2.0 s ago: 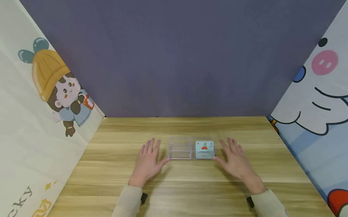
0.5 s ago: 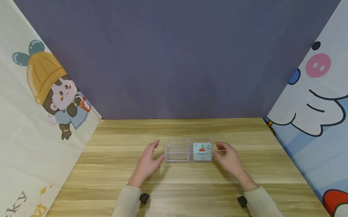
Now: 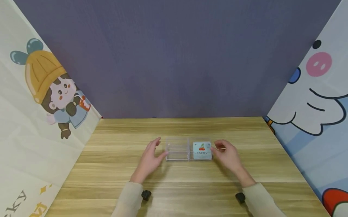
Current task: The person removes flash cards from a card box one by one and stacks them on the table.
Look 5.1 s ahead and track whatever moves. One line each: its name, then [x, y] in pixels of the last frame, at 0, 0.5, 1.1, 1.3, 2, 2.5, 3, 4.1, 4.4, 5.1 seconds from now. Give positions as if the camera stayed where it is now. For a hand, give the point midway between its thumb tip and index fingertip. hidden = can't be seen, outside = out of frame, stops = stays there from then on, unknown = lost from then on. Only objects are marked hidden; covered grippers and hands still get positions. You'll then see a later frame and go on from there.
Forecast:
left hand: [165, 145] [167, 144] [171, 142] [173, 143] [179, 144] [185, 147] stops
right hand: [215, 147] [213, 146] [212, 145] [211, 145] [210, 145] [209, 146] [208, 146] [208, 145] [208, 145] [211, 143]

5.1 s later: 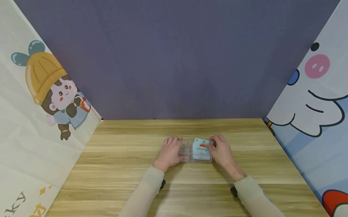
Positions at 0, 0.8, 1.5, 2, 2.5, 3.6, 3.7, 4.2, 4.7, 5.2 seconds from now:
light blue cherry flash card: [203, 148] [204, 145] [205, 145] [206, 147] [206, 149] [206, 158] [206, 159] [205, 163] [204, 168] [204, 172]
right hand: [210, 145] [210, 141] [212, 141] [213, 142] [214, 144] [213, 152] [213, 153] [212, 157] [211, 161] [209, 165]

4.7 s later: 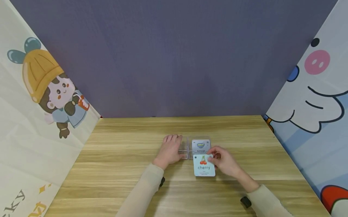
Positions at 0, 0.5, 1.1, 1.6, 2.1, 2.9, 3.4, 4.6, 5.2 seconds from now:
light blue cherry flash card: [204, 165] [204, 170] [204, 173] [205, 176] [206, 177] [205, 181] stops
right hand: [210, 159] [209, 162] [209, 166] [210, 170] [210, 172] [211, 168] [212, 164] [212, 155] [214, 149]

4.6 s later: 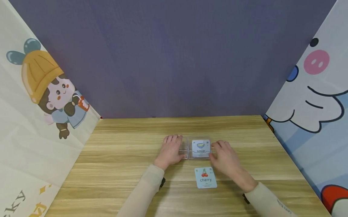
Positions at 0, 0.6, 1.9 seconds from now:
right hand: [213, 151] [214, 145] [209, 142]

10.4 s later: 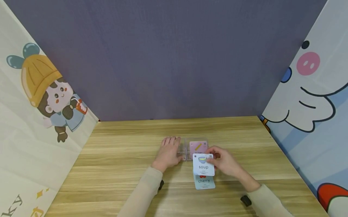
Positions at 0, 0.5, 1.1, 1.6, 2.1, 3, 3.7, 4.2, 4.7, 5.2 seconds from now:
pale lavender soup flash card: [203, 165] [204, 168] [204, 172] [204, 175] [204, 178] stops
right hand: [208, 160] [208, 163] [207, 166] [207, 169] [207, 171] [206, 172] [207, 171] [207, 163] [207, 158] [207, 154]

